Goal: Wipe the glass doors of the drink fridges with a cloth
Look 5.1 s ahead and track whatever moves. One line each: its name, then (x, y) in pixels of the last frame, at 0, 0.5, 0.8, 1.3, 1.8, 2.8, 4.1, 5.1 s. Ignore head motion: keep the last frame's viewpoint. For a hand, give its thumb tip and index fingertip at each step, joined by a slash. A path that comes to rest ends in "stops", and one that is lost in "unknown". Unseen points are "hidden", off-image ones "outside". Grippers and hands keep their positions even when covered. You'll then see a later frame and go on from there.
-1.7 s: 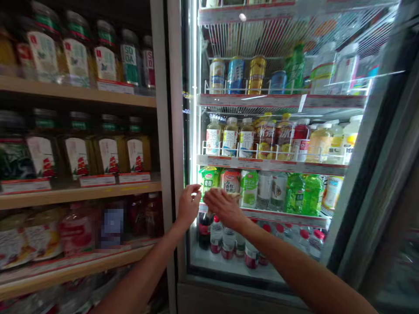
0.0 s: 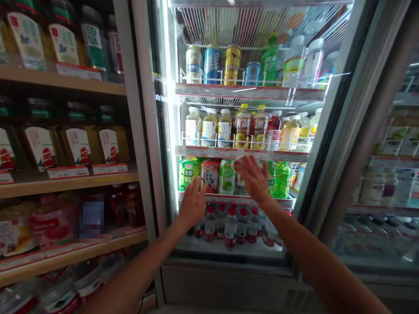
small whitish cloth: (242, 167) (303, 180) (309, 172) (246, 162) (269, 160) (247, 153) (206, 139) (231, 140)
left hand: (202, 200)/(208, 185) (225, 200)/(234, 190) (227, 201)/(236, 190) (230, 184)/(231, 168) (266, 171)/(270, 161) (237, 159)/(243, 147) (204, 143)/(207, 130) (225, 137)/(236, 126)
right hand: (242, 181)/(233, 171) (291, 187)/(297, 172) (295, 184)/(307, 170) (245, 170)/(247, 153) (267, 177)/(270, 160) (266, 165)/(274, 148) (266, 165)/(274, 149) (225, 149)/(234, 130)

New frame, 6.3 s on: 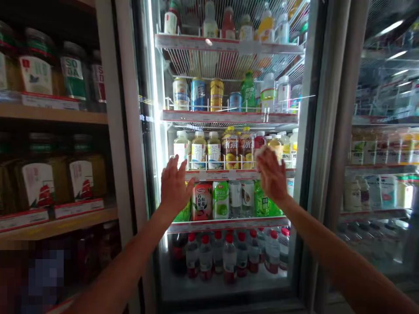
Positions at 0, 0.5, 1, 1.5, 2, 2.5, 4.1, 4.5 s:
small whitish cloth: (264, 157) (279, 146) (216, 168) (198, 141) (163, 198) (215, 173) (222, 202) (259, 167)
left hand: (198, 176)/(192, 160) (193, 181)/(184, 164) (191, 185)/(184, 166) (158, 201)/(155, 182) (150, 206)/(148, 187) (174, 208)/(175, 190) unknown
right hand: (259, 170)/(254, 156) (262, 161)/(267, 142) (228, 171)/(218, 158) (194, 173)/(183, 159) (175, 202)/(159, 194) (217, 194)/(206, 181) (232, 207)/(219, 202) (250, 193)/(244, 180)

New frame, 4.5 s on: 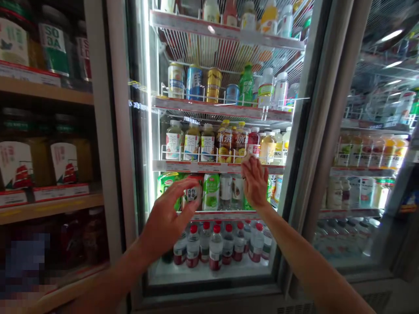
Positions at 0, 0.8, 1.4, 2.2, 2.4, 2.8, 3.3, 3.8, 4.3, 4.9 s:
small whitish cloth: (249, 162) (261, 190) (290, 193) (221, 187) (194, 212) (170, 183) (138, 218) (160, 158) (174, 186) (207, 157)
left hand: (196, 198)/(195, 183) (204, 207)/(203, 191) (221, 229)/(222, 211) (170, 232)/(172, 213) (159, 234)/(161, 213) (139, 242)/(145, 219) (130, 239)/(130, 216) (139, 222)/(134, 200) (155, 213)/(156, 190) (166, 208)/(164, 188)
right hand: (239, 187)/(234, 174) (266, 196)/(260, 184) (282, 215)/(283, 201) (219, 210)/(209, 199) (204, 217)/(190, 210) (171, 211)/(158, 200) (148, 213)/(130, 207) (164, 188)/(149, 178) (183, 188)/(168, 177) (198, 179)/(192, 165)

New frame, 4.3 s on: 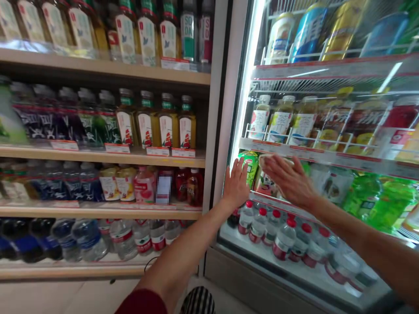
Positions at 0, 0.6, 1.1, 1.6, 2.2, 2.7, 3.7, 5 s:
small whitish cloth: (270, 163) (328, 135) (387, 159) outside outside (358, 138) (362, 112) (335, 141)
left hand: (244, 183)/(248, 163) (255, 183)/(256, 163) (282, 182)/(285, 162) (289, 180)/(295, 159) (292, 167)/(296, 145) (338, 171)/(351, 141) (358, 137)/(393, 115) (308, 143)/(338, 131)
right hand: (278, 167)/(268, 153) (300, 162)/(300, 143) (369, 180)/(376, 159) outside outside (339, 164)/(361, 132) (417, 168)/outside (401, 170)/outside

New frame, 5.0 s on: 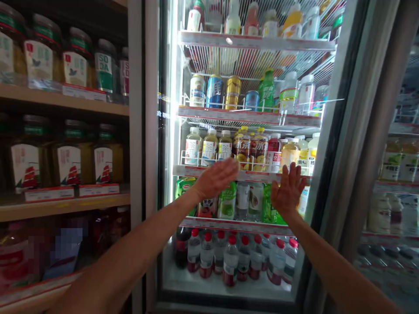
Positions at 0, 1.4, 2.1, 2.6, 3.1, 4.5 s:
small whitish cloth: (230, 167) (239, 180) (249, 194) (255, 141) (320, 177) (206, 214)
left hand: (217, 169)/(229, 160) (223, 175)/(237, 168) (235, 188)/(252, 186) (259, 174)/(271, 163) (312, 189)/(325, 182) (199, 217)/(211, 213)
right hand: (272, 181)/(285, 165) (273, 184)/(283, 167) (272, 184)/(283, 167) (299, 193)/(312, 175) (348, 213)/(365, 195) (251, 225)/(251, 205)

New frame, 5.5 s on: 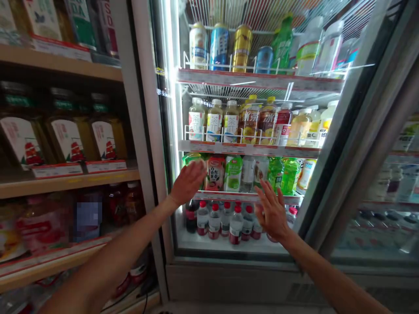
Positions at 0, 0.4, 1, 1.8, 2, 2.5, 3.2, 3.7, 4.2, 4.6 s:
small whitish cloth: (199, 167) (217, 159) (232, 140) (316, 151) (242, 154) (248, 184) (299, 197) (303, 202) (271, 190) (201, 185)
left hand: (195, 175)/(203, 166) (212, 168)/(221, 159) (232, 152)/(236, 133) (213, 157)/(203, 137) (211, 159)/(203, 140) (214, 191)/(212, 175) (193, 208)/(186, 192) (187, 214)/(179, 196) (177, 219)/(172, 201) (168, 223)/(165, 205)
right hand: (257, 204)/(255, 186) (261, 204)/(260, 186) (269, 193)/(269, 176) (299, 154)/(306, 139) (238, 168)/(237, 158) (247, 198)/(241, 187) (275, 203)/(278, 191) (282, 206)/(288, 195) (248, 203)/(249, 189) (202, 205)/(190, 196)

